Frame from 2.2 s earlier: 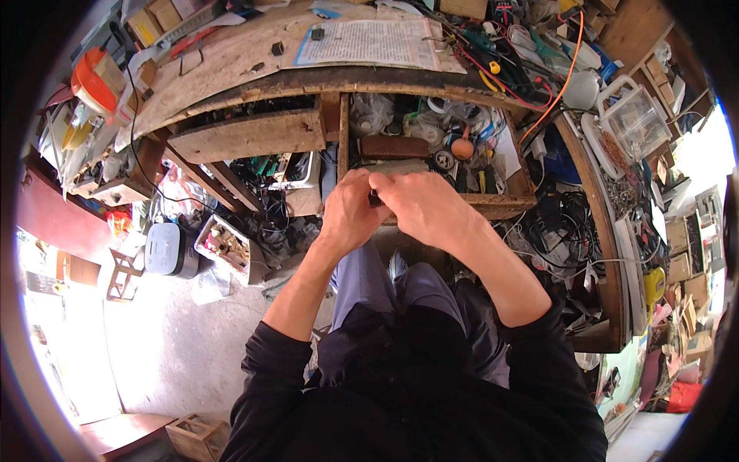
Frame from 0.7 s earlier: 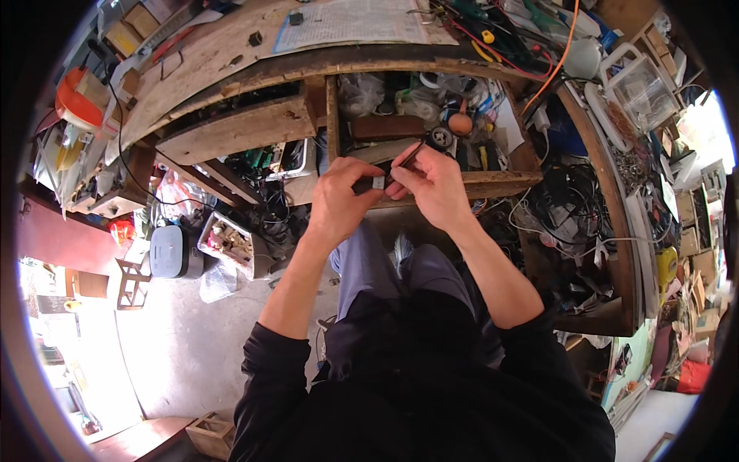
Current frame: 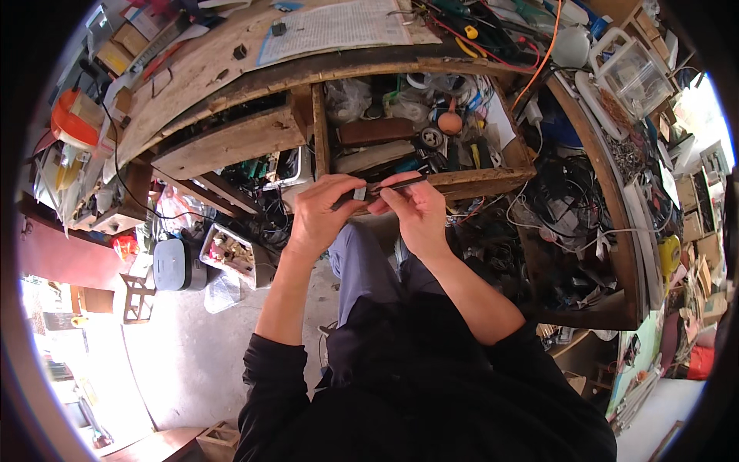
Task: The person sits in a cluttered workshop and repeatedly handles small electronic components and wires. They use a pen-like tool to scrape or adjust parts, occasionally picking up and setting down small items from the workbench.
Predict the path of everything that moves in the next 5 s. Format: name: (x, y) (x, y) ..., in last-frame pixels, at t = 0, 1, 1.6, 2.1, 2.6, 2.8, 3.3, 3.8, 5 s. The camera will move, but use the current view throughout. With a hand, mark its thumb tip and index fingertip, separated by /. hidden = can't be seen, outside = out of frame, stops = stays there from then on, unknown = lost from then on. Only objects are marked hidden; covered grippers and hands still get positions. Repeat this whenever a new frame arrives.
dark metal tweezers: (400, 184) (398, 194) (392, 184) (391, 170) (396, 177) (389, 178) (309, 265) hidden (421, 134)
small white relay core: (360, 193) (354, 192) (346, 189) (353, 199) (348, 208) (313, 216) (340, 313) (323, 264) (368, 140)
small black relay cover: (348, 196) (342, 196) (333, 192) (346, 200) (363, 210) (361, 213) hidden hidden hidden
left hand: (357, 205)/(356, 183) (357, 203)/(355, 180) (355, 201)/(352, 178) (365, 214)/(357, 189) (349, 221)/(348, 197) (308, 229)/(308, 203) (330, 329)/(345, 304) (328, 283)/(322, 249) (370, 150)/(365, 130)
right hand: (382, 191)/(380, 183) (385, 199)/(385, 189) (377, 192)/(376, 182) (364, 196)/(388, 194) (370, 208)/(398, 200) (367, 215)/(392, 205) (320, 292)/(325, 279) (310, 228)/(315, 245) (407, 141)/(409, 130)

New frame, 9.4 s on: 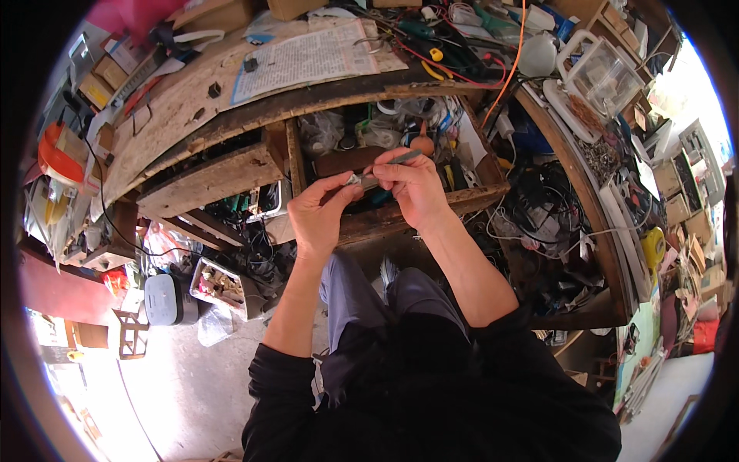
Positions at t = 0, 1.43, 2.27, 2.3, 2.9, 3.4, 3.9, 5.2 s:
dark metal tweezers: (394, 162) (391, 167) (392, 167) (391, 167) (385, 181) (387, 188) hidden (402, 171)
right hand: (380, 169)/(379, 162) (374, 176)/(374, 164) (377, 177)/(377, 164) (377, 178)/(377, 165) (372, 189)/(373, 179) (368, 194)/(367, 186) (369, 205)/(363, 199) (380, 170)/(379, 171)

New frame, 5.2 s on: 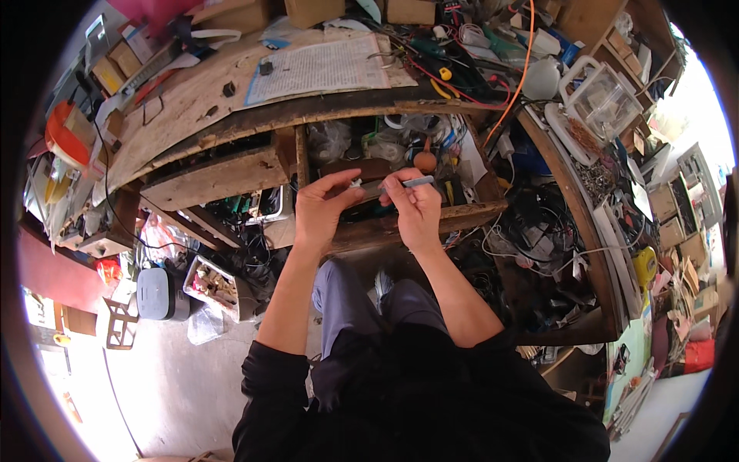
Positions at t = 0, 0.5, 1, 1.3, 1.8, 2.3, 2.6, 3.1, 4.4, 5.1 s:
dark metal tweezers: (408, 184) (389, 181) (388, 192) (391, 190) (396, 185) (389, 171) (393, 168) (382, 187) (397, 119) (391, 169)
small white relay core: (356, 184) (359, 182) (359, 184) (363, 184) (355, 176) (354, 175) (351, 173) (347, 172) (331, 206) hidden
left hand: (360, 192)/(358, 175) (351, 179)/(358, 173) (353, 186)/(358, 174) (357, 190)/(358, 171) (349, 180)/(351, 168) (347, 178)/(352, 169) (344, 176)/(353, 167) (336, 173)/(348, 166) (325, 217)/(321, 204) (183, 253)/(179, 249)
right hand: (387, 181)/(386, 182) (367, 187)/(367, 178) (368, 188)/(371, 185) (367, 193)/(373, 189) (360, 184)/(364, 185) (359, 179)/(364, 180) (356, 171)/(358, 172) (353, 176)/(357, 174) (358, 127)/(362, 134) (356, 184)/(356, 185)

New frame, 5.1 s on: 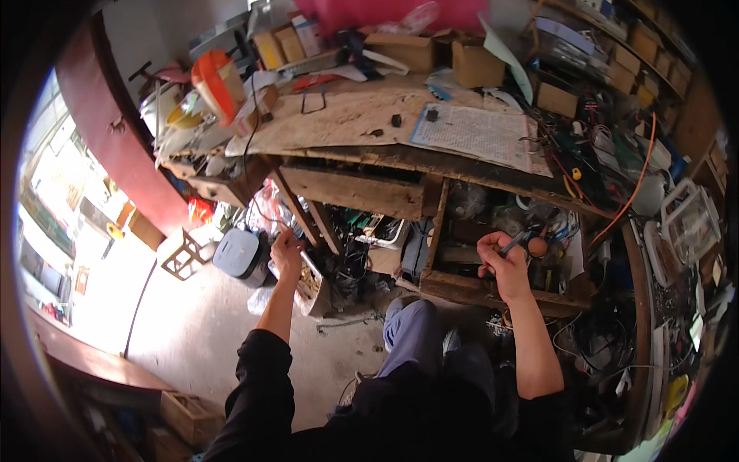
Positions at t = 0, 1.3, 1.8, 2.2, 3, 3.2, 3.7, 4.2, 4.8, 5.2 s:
dark metal tweezers: (512, 244) (483, 247) (482, 248) (485, 249) (488, 247) (487, 245) (481, 247) (478, 251) (479, 246) (493, 240)
small black cube-shaped component: (396, 120) (392, 129) (372, 162) (362, 198) hidden hidden hidden hidden hidden hidden
small black relay: (432, 114) (432, 114) (432, 114) (432, 114) (432, 114) (432, 114) (432, 114) (432, 114) (446, 111) (455, 209)
left hand: (292, 236)/(290, 231) (388, 141)/(389, 121) (372, 176)/(369, 150) (364, 211)/(357, 193) (333, 336)/(330, 336) (325, 319)/(319, 319) (298, 259)/(290, 255) (415, 120)/(406, 110) (437, 117)/(432, 110) (442, 206)/(452, 198)
right hand: (479, 246)/(479, 247) (469, 251)/(473, 253) (469, 252)/(472, 253) (472, 253)/(474, 254) (471, 253)/(473, 255) (470, 252)/(473, 253) (467, 254)/(470, 255) (465, 255)/(470, 255) (467, 251)/(472, 251) (485, 240)/(479, 240)

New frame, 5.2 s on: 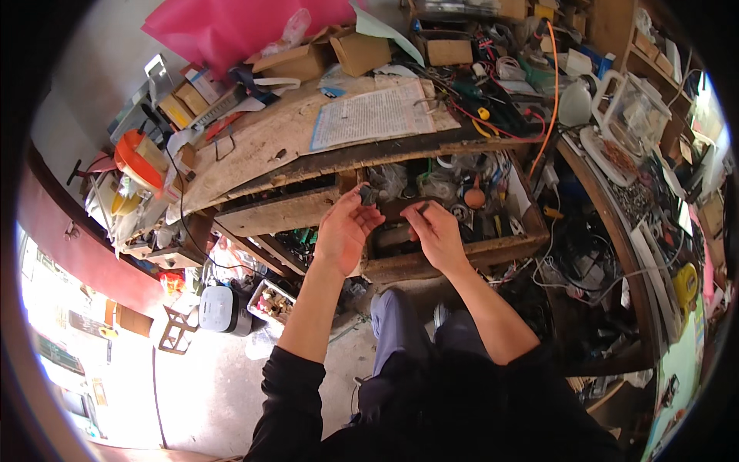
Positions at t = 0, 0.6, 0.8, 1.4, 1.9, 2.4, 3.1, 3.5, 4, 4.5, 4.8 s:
dark metal tweezers: (419, 209) (444, 231) (440, 244) (435, 249) (437, 254) (439, 258) (421, 257) (427, 254) (433, 251) (423, 258) (420, 261)
small black relay: (368, 195) (399, 239) (401, 247) (401, 251) (401, 253) (404, 259) (396, 256) (394, 256) (400, 248) (407, 251) (408, 253)
left hand: (354, 197)/(363, 186) (399, 245)/(401, 231) (400, 254)/(400, 239) (403, 267)/(400, 244) (405, 268)/(402, 244) (405, 274)/(403, 249) (402, 270)/(400, 247) (406, 269)/(403, 246) (403, 260)/(400, 238) (408, 267)/(408, 242) (405, 266)/(409, 246)
right hand: (410, 212)/(406, 214) (428, 237)/(432, 229) (422, 249)/(426, 243) (416, 256)/(416, 250) (418, 259)/(419, 252) (420, 265)/(421, 260) (410, 260)/(413, 254) (409, 270)/(406, 262) (413, 246)/(419, 251) (414, 261)/(420, 249) (420, 266)/(423, 253)

